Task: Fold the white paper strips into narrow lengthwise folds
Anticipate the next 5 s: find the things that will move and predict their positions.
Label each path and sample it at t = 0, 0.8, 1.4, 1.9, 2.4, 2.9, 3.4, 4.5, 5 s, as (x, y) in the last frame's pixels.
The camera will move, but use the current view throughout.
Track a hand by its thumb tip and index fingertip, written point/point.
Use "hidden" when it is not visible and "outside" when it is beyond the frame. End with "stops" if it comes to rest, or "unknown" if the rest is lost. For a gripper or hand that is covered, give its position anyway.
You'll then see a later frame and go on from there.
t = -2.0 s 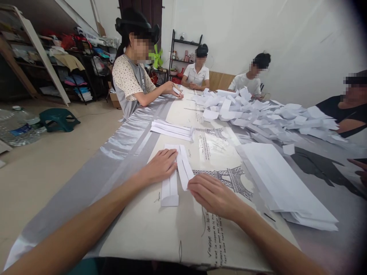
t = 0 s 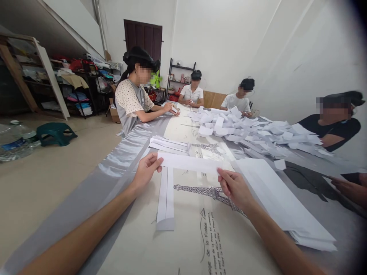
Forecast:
narrow folded white paper strip: (190, 163) (191, 165) (188, 169) (190, 174) (168, 159) (176, 155) (171, 152) stops
wide white paper strip: (271, 192) (271, 192) (271, 192) (271, 192) (271, 192) (285, 192) (250, 176) (191, 204) (194, 209)
left hand: (165, 158)/(161, 161) (164, 159)/(162, 161) (163, 161)/(163, 159) (166, 168)/(172, 169) (154, 163)/(155, 162) (164, 160)/(164, 157) (170, 161)/(171, 156) (170, 158)/(170, 163) (184, 175)/(188, 168)
right hand: (219, 169)/(220, 183) (223, 168)/(220, 174) (215, 174)/(210, 176) (209, 179)/(205, 177) (247, 177)/(249, 168) (252, 171)/(247, 165) (248, 160)/(234, 156) (192, 185)/(188, 184) (190, 192)/(182, 185)

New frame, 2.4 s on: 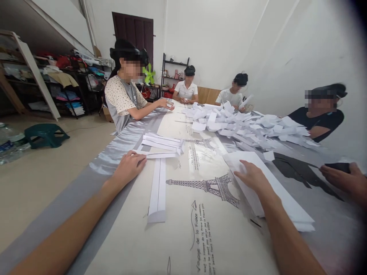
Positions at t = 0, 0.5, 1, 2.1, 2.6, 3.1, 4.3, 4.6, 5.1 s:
narrow folded white paper strip: (160, 156) (168, 151) (163, 148) (163, 148) (163, 148) (163, 148) hidden hidden hidden
wide white paper strip: (267, 181) (275, 182) (263, 167) (169, 194) (175, 196) (166, 171) (165, 160) (159, 166) (158, 162)
left hand: (145, 160)/(147, 159) (156, 157)/(157, 154) (161, 157)/(163, 152) (159, 153)/(161, 159) (172, 169)/(178, 163) (159, 154)/(154, 149) (150, 150)/(149, 149) (152, 152)/(153, 151) (164, 158)/(164, 170)
right hand: (237, 169)/(239, 161) (241, 164)/(237, 158) (234, 152)/(222, 150) (182, 179)/(178, 178) (179, 185)/(172, 179) (182, 177)/(170, 183) (192, 173)/(186, 173) (190, 175)/(183, 171) (184, 181)/(177, 171)

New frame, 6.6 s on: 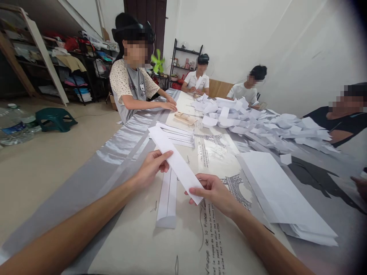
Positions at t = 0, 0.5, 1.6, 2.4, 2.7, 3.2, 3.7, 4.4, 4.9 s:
wide white paper strip: (177, 163) (176, 162) (179, 175) (178, 178) (178, 174) (169, 166) (170, 164) (180, 157) (193, 160)
left hand: (175, 153)/(171, 161) (177, 155)/(169, 165) (188, 168)/(190, 174) (177, 153)/(178, 156) (189, 165)/(192, 170) (156, 138)/(160, 139) (176, 153)/(180, 157) (159, 138)/(163, 141) (166, 150)/(160, 158)
right hand: (190, 190)/(187, 187) (191, 188)/(187, 190) (190, 182)/(196, 197) (191, 185)/(200, 199) (192, 183)/(201, 197) (192, 183)/(191, 192) (193, 180)/(190, 189) (214, 163)/(212, 171) (231, 155)/(235, 167)

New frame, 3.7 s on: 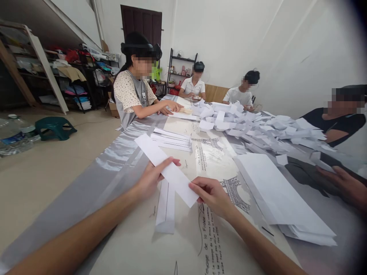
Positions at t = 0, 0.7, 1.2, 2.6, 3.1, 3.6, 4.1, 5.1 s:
wide white paper strip: (167, 169) (178, 162) (191, 164) (182, 199) (194, 202) (195, 202) (197, 199) (195, 190)
left hand: (173, 158)/(177, 162) (157, 144)/(161, 147) (163, 156)/(158, 164) (186, 178)/(174, 190) (186, 177)/(179, 197) (188, 178)/(181, 200) (193, 193)/(192, 196) (180, 167)/(185, 194)
right hand: (190, 184)/(188, 193) (210, 166)/(209, 175) (227, 158)/(232, 169) (200, 172)/(200, 184) (197, 178)/(200, 192) (195, 178)/(191, 190) (196, 175)/(192, 190) (185, 189)/(188, 198)

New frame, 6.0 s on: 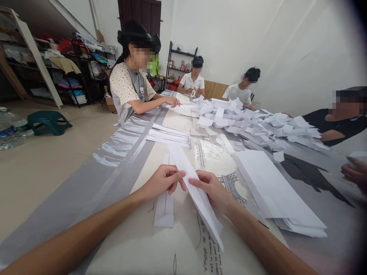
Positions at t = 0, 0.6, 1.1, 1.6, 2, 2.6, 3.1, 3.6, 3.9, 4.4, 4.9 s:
wide white paper strip: (194, 188) (194, 190) (198, 192) (199, 203) (203, 206) (203, 208) (205, 212) (204, 212) (204, 212) (203, 211) (196, 195)
left hand: (187, 172)/(185, 188) (189, 175)/(185, 187) (188, 172)/(183, 183) (187, 170)/(181, 179) (190, 176)/(185, 182) (190, 177)/(184, 187) (186, 171)/(178, 184) (184, 167)/(174, 182) (182, 164)/(174, 177) (179, 161)/(171, 177) (181, 164)/(175, 177)
right hand: (189, 179)/(190, 185) (188, 181)/(188, 191) (189, 182)/(189, 189) (189, 181)/(197, 192) (189, 178)/(188, 189) (189, 179)/(190, 189) (188, 184)/(195, 193) (187, 183)/(193, 191) (187, 184)/(194, 192) (186, 184)/(192, 192) (186, 184)/(191, 190)

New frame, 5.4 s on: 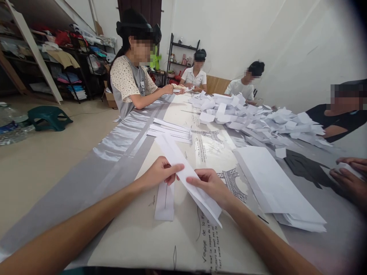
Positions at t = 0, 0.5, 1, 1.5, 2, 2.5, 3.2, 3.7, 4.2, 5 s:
wide white paper strip: (186, 176) (178, 167) (173, 161) (164, 154) (153, 147) (153, 150) (153, 152) (151, 153) (148, 152) (152, 153)
left hand: (184, 166)/(175, 179) (186, 169)/(175, 177) (184, 171)/(172, 177) (182, 168)/(172, 175) (178, 156)/(166, 167) (180, 158)/(167, 171) (184, 163)/(175, 176) (185, 165)/(177, 177) (186, 166)/(178, 179) (187, 168)/(177, 180)
right hand: (187, 179)/(191, 186) (186, 180)/(186, 187) (188, 181)/(188, 188) (187, 177)/(189, 188) (194, 172)/(195, 161) (192, 171)/(191, 166) (194, 169)/(193, 166) (193, 169)/(192, 168) (192, 169)/(189, 170) (190, 171)/(190, 181)

